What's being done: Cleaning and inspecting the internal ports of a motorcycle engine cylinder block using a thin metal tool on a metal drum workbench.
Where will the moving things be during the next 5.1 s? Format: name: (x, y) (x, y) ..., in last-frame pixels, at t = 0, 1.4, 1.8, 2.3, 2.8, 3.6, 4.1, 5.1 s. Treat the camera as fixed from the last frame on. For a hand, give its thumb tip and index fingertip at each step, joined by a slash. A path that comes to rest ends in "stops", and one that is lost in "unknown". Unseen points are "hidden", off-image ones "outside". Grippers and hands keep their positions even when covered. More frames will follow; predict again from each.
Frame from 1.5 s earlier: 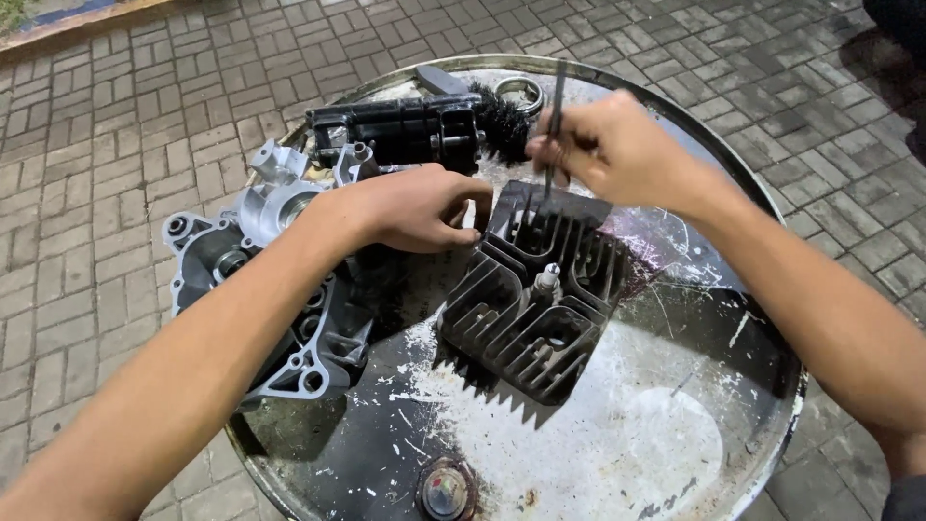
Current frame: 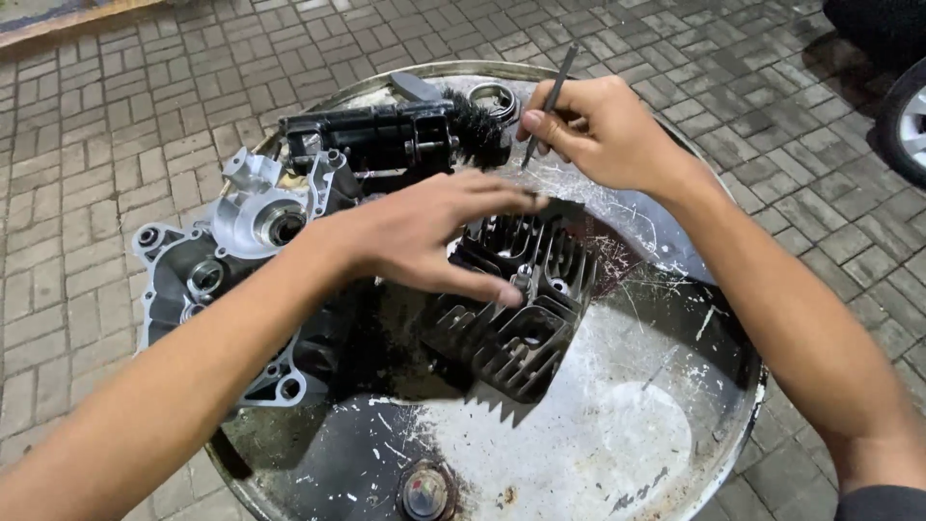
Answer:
dark finned cylinder head: (514, 301) (498, 276) (505, 278) (502, 279) (493, 244) (501, 208) (499, 208) (497, 262)
thin metal scraping tool: (548, 107) (573, 71) (572, 77) (578, 68) (574, 85) (604, 105) (586, 129) (595, 66)
left hand: (513, 303)/(551, 204) (513, 251)/(506, 196) (473, 363)/(541, 207) (467, 334)/(503, 200) (468, 271)/(493, 186) (482, 193)/(491, 176) (481, 189)/(493, 176) (467, 315)/(506, 186)
right hand: (519, 121)/(521, 139) (544, 71)/(546, 104) (544, 77)/(551, 105) (550, 65)/(553, 96) (543, 85)/(516, 103) (578, 116)/(574, 133) (564, 147)/(559, 154) (582, 38)/(585, 68)

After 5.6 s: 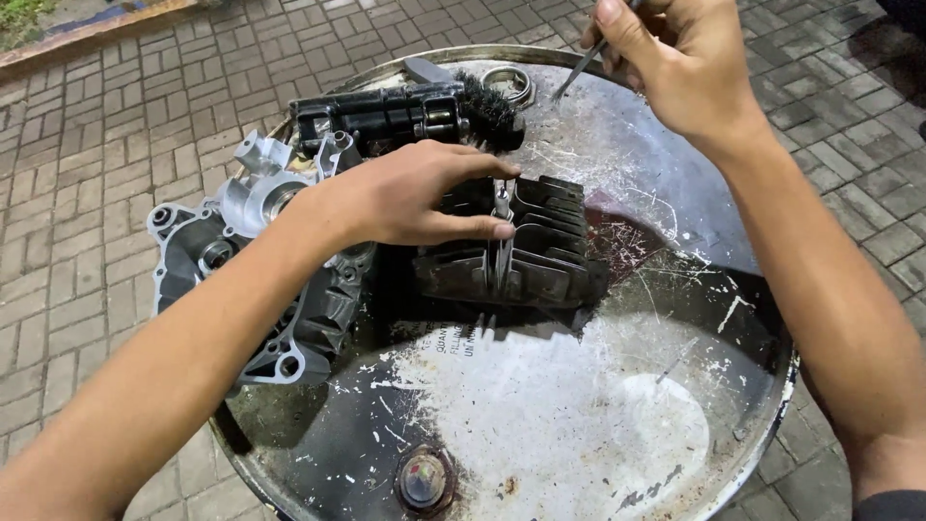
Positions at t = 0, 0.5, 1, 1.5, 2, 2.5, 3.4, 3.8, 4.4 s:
dark finned cylinder head: (502, 243) (498, 243) (493, 258) (479, 252) stops
thin metal scraping tool: (595, 51) (589, 57) (596, 54) (590, 48) (576, 163) (536, 192) (554, 162) (543, 172) (542, 180)
left hand: (508, 239)/(515, 175) (507, 214)/(495, 185) (507, 220)/(453, 220) (492, 215)/(466, 225) (491, 194)/(442, 201) (493, 266)/(500, 160) stops
right hand: (597, 4)/(596, 33) (583, 20)/(583, 54) (587, 14)/(587, 51) (592, 11)/(579, 49) (570, 194)/(570, 204) (519, 238)/(526, 240) (531, 208)/(526, 207) (533, 212)/(520, 213) (531, 218)/(523, 224)

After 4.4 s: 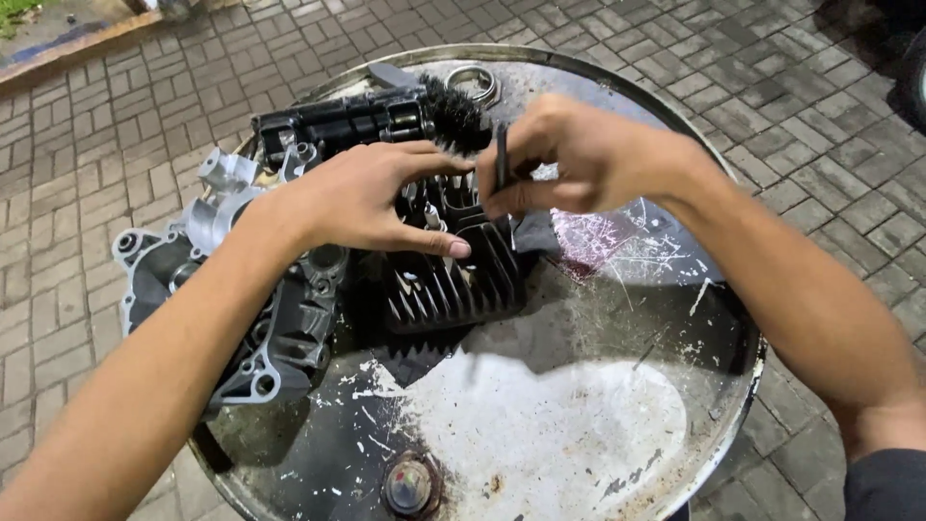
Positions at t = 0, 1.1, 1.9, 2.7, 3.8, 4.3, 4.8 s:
thin metal scraping tool: (505, 177) (519, 137) (503, 143) (503, 152) (488, 164) (489, 163) (494, 151)
right hand: (497, 215)/(489, 222) (489, 167)/(499, 181) (469, 183)/(484, 185) (473, 198)/(480, 202) (478, 200)/(469, 207) (470, 205)/(470, 212) (468, 196)/(472, 197)

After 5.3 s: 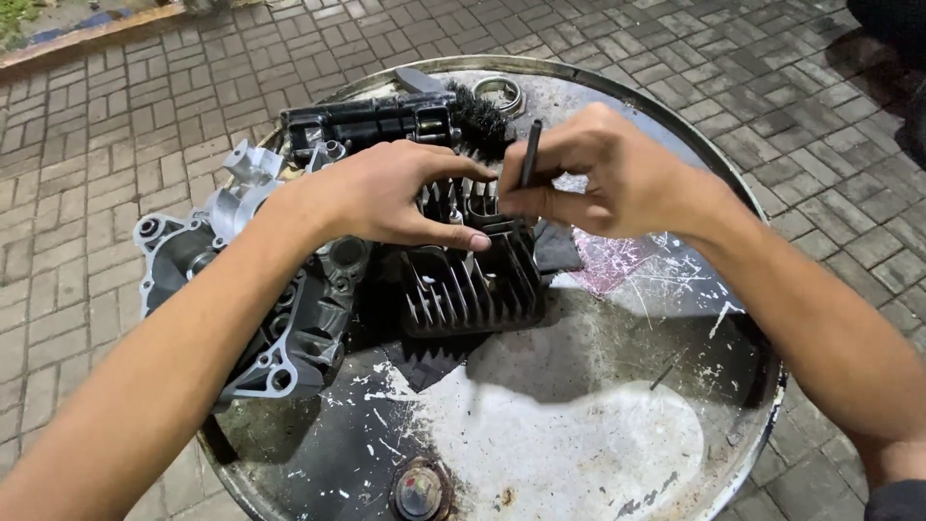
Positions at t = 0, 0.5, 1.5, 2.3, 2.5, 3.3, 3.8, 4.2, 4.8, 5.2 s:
thin metal scraping tool: (525, 171) (522, 178) (524, 177) (531, 170) (529, 168) (529, 161) (529, 153) (536, 174) (532, 155) (542, 186)
right hand: (501, 212)/(503, 218) (503, 222)/(506, 234) (500, 222)/(509, 233) (504, 209)/(509, 216) (502, 211)/(505, 216) (506, 202)/(508, 210) (504, 195)/(506, 203) (525, 210)/(529, 228) (501, 200)/(509, 206) (529, 228)/(535, 241)

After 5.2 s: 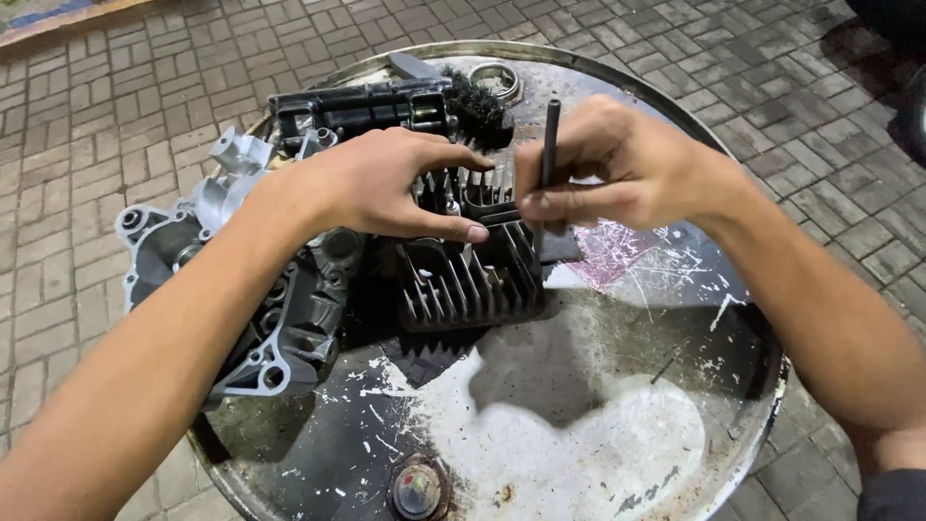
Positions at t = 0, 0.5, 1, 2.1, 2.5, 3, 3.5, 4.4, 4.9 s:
thin metal scraping tool: (546, 174) (545, 176) (545, 180) (536, 148) (540, 130) (510, 185) (516, 185) (518, 199) (517, 182)
left hand: (482, 245)/(489, 163) (479, 244)/(487, 161) (483, 245)/(490, 162) (481, 245)/(488, 162) (472, 243)/(487, 162) (457, 251)/(484, 157) stops
right hand: (532, 218)/(538, 232) (528, 219)/(532, 232) (532, 223)/(536, 237) (507, 192)/(513, 204) (503, 150)/(521, 168) (492, 216)/(485, 229) (495, 213)/(493, 224) (503, 227)/(495, 241) (493, 227)/(490, 223)

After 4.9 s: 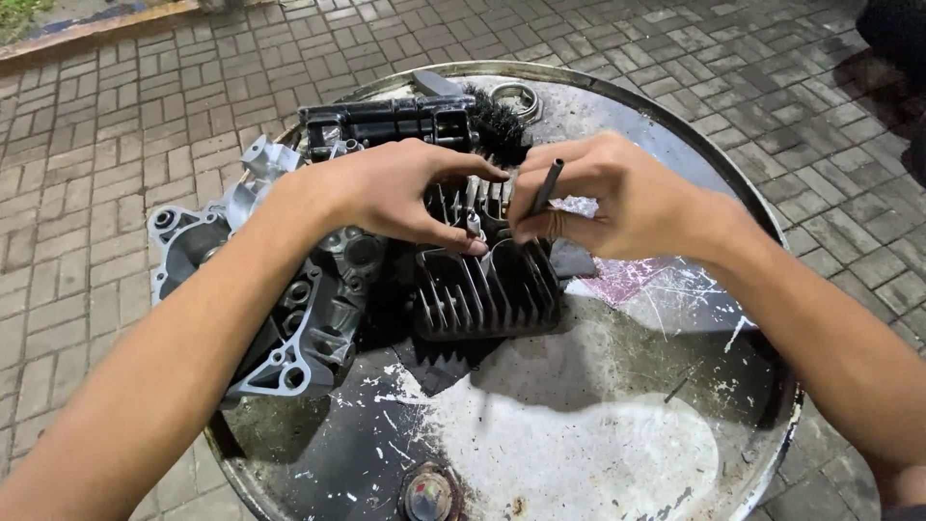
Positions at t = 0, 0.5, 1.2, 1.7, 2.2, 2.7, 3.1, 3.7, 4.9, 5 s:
thin metal scraping tool: (540, 198) (538, 216) (538, 207) (546, 220) (550, 192) (548, 189) (536, 205) (547, 209) (546, 203) (548, 217)
right hand: (515, 240)/(513, 237) (508, 255)/(501, 252) (508, 246)/(511, 244) (521, 258)/(507, 261) (519, 234)/(518, 233) (518, 232)/(514, 228) (512, 251)/(506, 245) (522, 251)/(519, 248) (517, 244)/(515, 245) (520, 255)/(510, 251)

